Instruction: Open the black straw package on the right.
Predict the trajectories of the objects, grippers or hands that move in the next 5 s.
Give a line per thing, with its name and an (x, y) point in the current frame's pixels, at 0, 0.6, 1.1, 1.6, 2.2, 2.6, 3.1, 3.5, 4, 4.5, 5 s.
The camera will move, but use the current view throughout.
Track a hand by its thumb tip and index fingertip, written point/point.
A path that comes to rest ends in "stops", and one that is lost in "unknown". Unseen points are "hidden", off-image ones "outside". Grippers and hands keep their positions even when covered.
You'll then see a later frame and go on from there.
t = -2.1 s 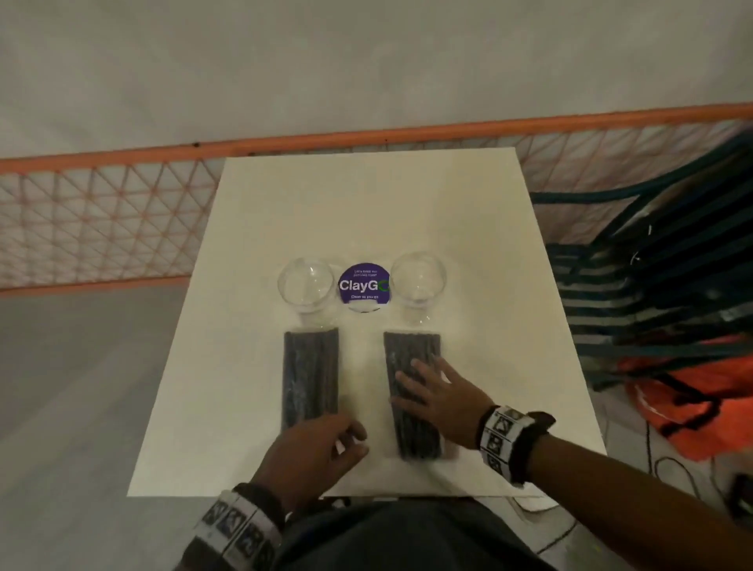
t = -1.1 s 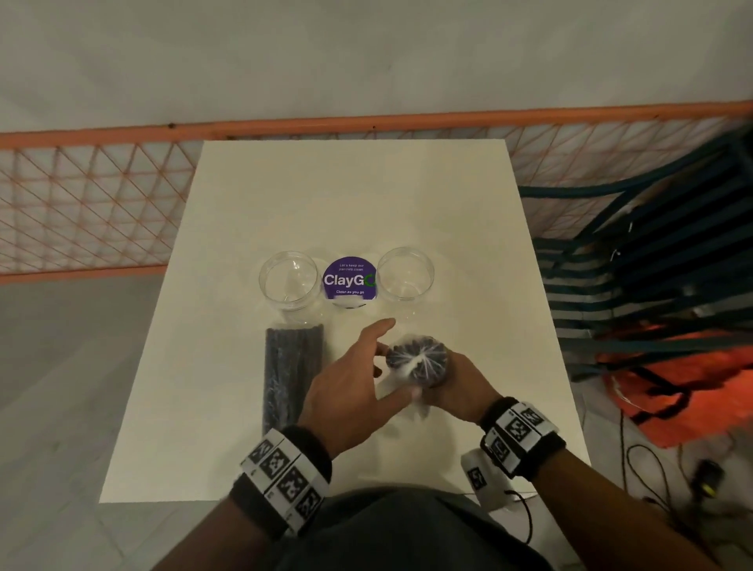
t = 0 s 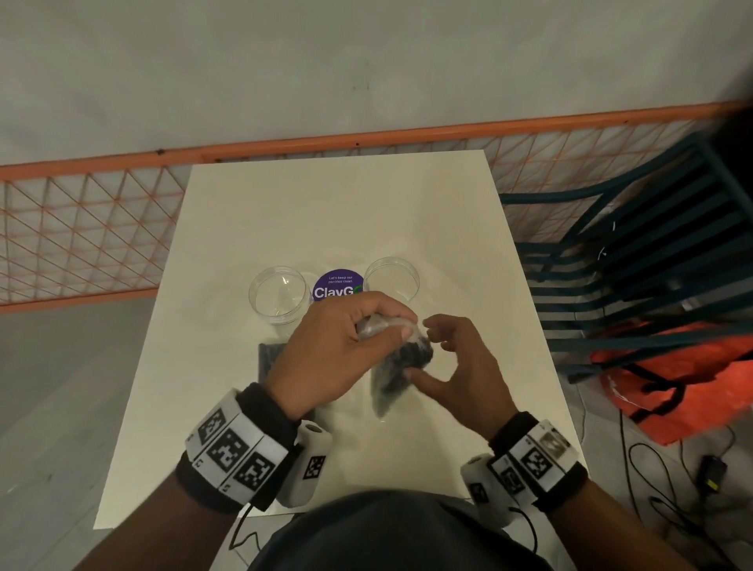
bundle of black straws: (398, 371) (411, 364) (399, 377) (401, 377) (413, 379) (405, 377) (414, 370) (411, 380) (402, 358) (398, 363) (397, 376)
clear plastic straw bag: (398, 363) (411, 356) (399, 366) (401, 369) (416, 359) (408, 361) (414, 362) (412, 371) (402, 361) (400, 365) (399, 376)
left hand: (404, 327)/(414, 322) (418, 326)/(429, 314) (368, 306)/(399, 311) (405, 329)/(406, 319) (386, 323)/(401, 325) (417, 305)/(406, 316) (391, 324)/(395, 325) (387, 333)/(389, 334) (393, 338)/(385, 329) (384, 337)/(385, 342) (382, 364)/(384, 328)
right hand: (406, 373)/(426, 321) (403, 379)/(430, 318) (413, 358)/(425, 333) (424, 326)/(425, 307) (456, 310)/(442, 329) (444, 309)/(432, 320) (424, 342)/(430, 336) (440, 329)/(434, 334) (438, 333)/(429, 325) (425, 326)/(422, 349) (402, 395)/(414, 320)

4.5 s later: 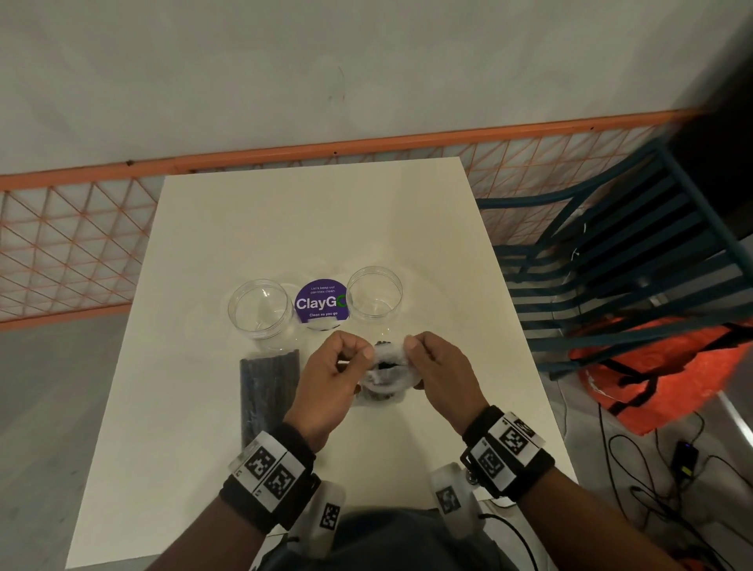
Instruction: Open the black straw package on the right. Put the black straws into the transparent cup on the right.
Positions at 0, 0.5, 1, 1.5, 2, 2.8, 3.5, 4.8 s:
bundle of black straws: (384, 373) (383, 387) (391, 371) (390, 378) (395, 392) (385, 380) (405, 373) (373, 230)
clear plastic straw bag: (386, 376) (386, 387) (391, 374) (393, 382) (395, 394) (385, 396) (406, 381) (368, 215)
left hand: (369, 348)/(370, 354) (368, 376)/(369, 339) (387, 373)/(376, 338) (389, 397)/(376, 360) (405, 416)/(393, 364) (404, 364)/(396, 340) (357, 384)/(378, 317) (399, 266)/(383, 247)
right hand: (409, 336)/(407, 359) (389, 408)/(399, 330) (371, 407)/(385, 353) (385, 406)/(386, 376) (394, 410)/(397, 372) (367, 394)/(359, 381) (385, 362)/(378, 361) (343, 211)/(345, 180)

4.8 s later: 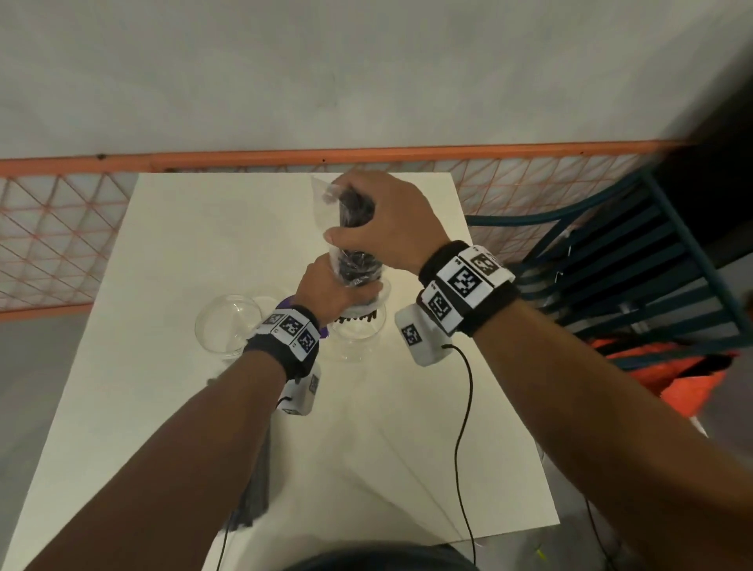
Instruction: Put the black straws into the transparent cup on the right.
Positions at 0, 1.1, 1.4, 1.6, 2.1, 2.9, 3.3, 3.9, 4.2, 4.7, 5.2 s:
bundle of black straws: (356, 257) (357, 295) (362, 301) (355, 302) (355, 302) (355, 302) (355, 302) (370, 300) (374, 305) (368, 312) (373, 306)
clear plastic straw bag: (352, 239) (351, 268) (367, 228) (399, 212) (443, 357) (398, 450) stops
left hand: (384, 290)/(368, 268) (398, 310)/(361, 272) (395, 298)/(370, 258) (381, 257)/(366, 238) (386, 293)/(405, 288) (368, 430)/(361, 417) (369, 351)/(319, 298) (404, 326)/(372, 279) (403, 331)/(378, 279) (385, 317)/(378, 283) (384, 325)/(373, 290)
right hand: (325, 233)/(329, 199) (339, 233)/(332, 225) (359, 158)/(370, 161) (413, 150)/(440, 142) (470, 369)/(450, 334) (392, 435)/(420, 413) (382, 363)/(410, 305) (372, 332)/(376, 316) (388, 337)/(381, 306) (348, 305)/(351, 266) (355, 300)/(375, 282)

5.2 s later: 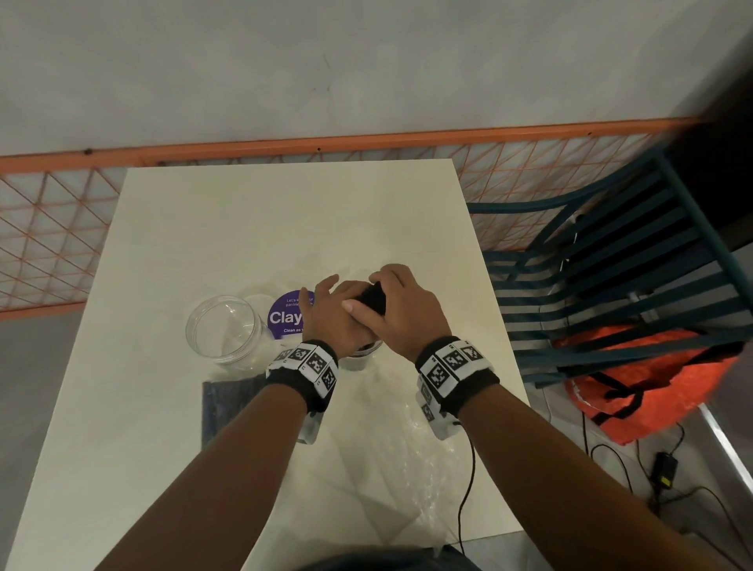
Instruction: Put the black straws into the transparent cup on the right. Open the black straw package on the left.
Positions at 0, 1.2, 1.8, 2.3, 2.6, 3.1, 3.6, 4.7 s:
bundle of black straws: (227, 424) (227, 424) (227, 424) (227, 424) (227, 424) (199, 472) (158, 483) (105, 469)
clear plastic straw bag: (227, 424) (227, 424) (227, 424) (227, 424) (227, 424) (199, 475) (157, 487) (116, 450)
left hand: (382, 324)/(370, 287) (380, 324)/(367, 281) (404, 328)/(378, 269) (335, 365)/(317, 286) (219, 455)/(205, 428) (196, 457)/(183, 423) (147, 449)/(162, 422) (86, 411)/(76, 419)
right hand: (350, 301)/(371, 280) (344, 307)/(373, 254) (409, 301)/(415, 284) (313, 377)/(310, 375) (263, 463)/(278, 445) (210, 446)/(252, 421) (185, 452)/(200, 432) (219, 415)/(238, 360)

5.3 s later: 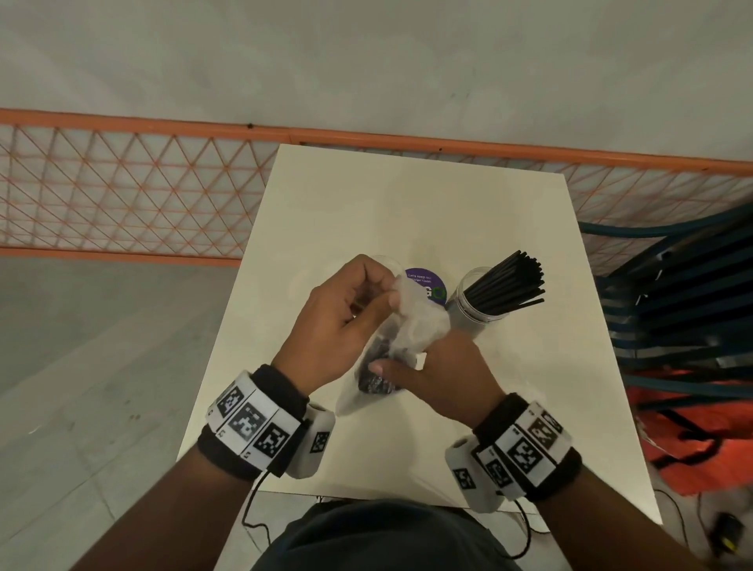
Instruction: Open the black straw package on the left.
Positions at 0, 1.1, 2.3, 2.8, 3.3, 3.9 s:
bundle of black straws: (380, 363) (361, 352) (377, 354) (384, 366) (386, 350) (374, 345)
clear plastic straw bag: (394, 341) (364, 329) (383, 345) (380, 367) (384, 352) (374, 351)
left hand: (393, 294)/(392, 295) (379, 385)/(350, 315) (369, 386)/(364, 351) (379, 396)/(364, 340) (390, 362)/(382, 344) (392, 383)/(369, 318)
right hand: (378, 362)/(380, 342) (347, 382)/(368, 328) (371, 385)/(376, 336) (372, 387)/(378, 349) (373, 378)/(387, 324) (370, 372)/(375, 341)

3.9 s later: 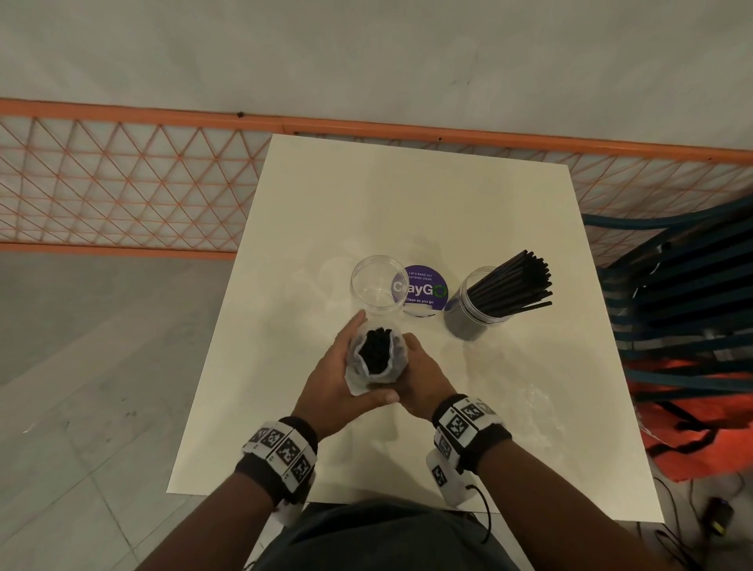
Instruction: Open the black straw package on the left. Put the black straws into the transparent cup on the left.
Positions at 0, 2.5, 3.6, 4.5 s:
bundle of black straws: (376, 353) (402, 249) (392, 262) (393, 266)
clear plastic straw bag: (376, 360) (402, 249) (394, 248) (408, 219)
left hand: (395, 392)/(370, 324) (357, 200)/(380, 203) (368, 275)/(363, 254) (411, 303)/(370, 230)
right hand: (371, 379)/(376, 345) (378, 287)/(385, 262) (369, 289)/(404, 244) (421, 196)/(427, 202)

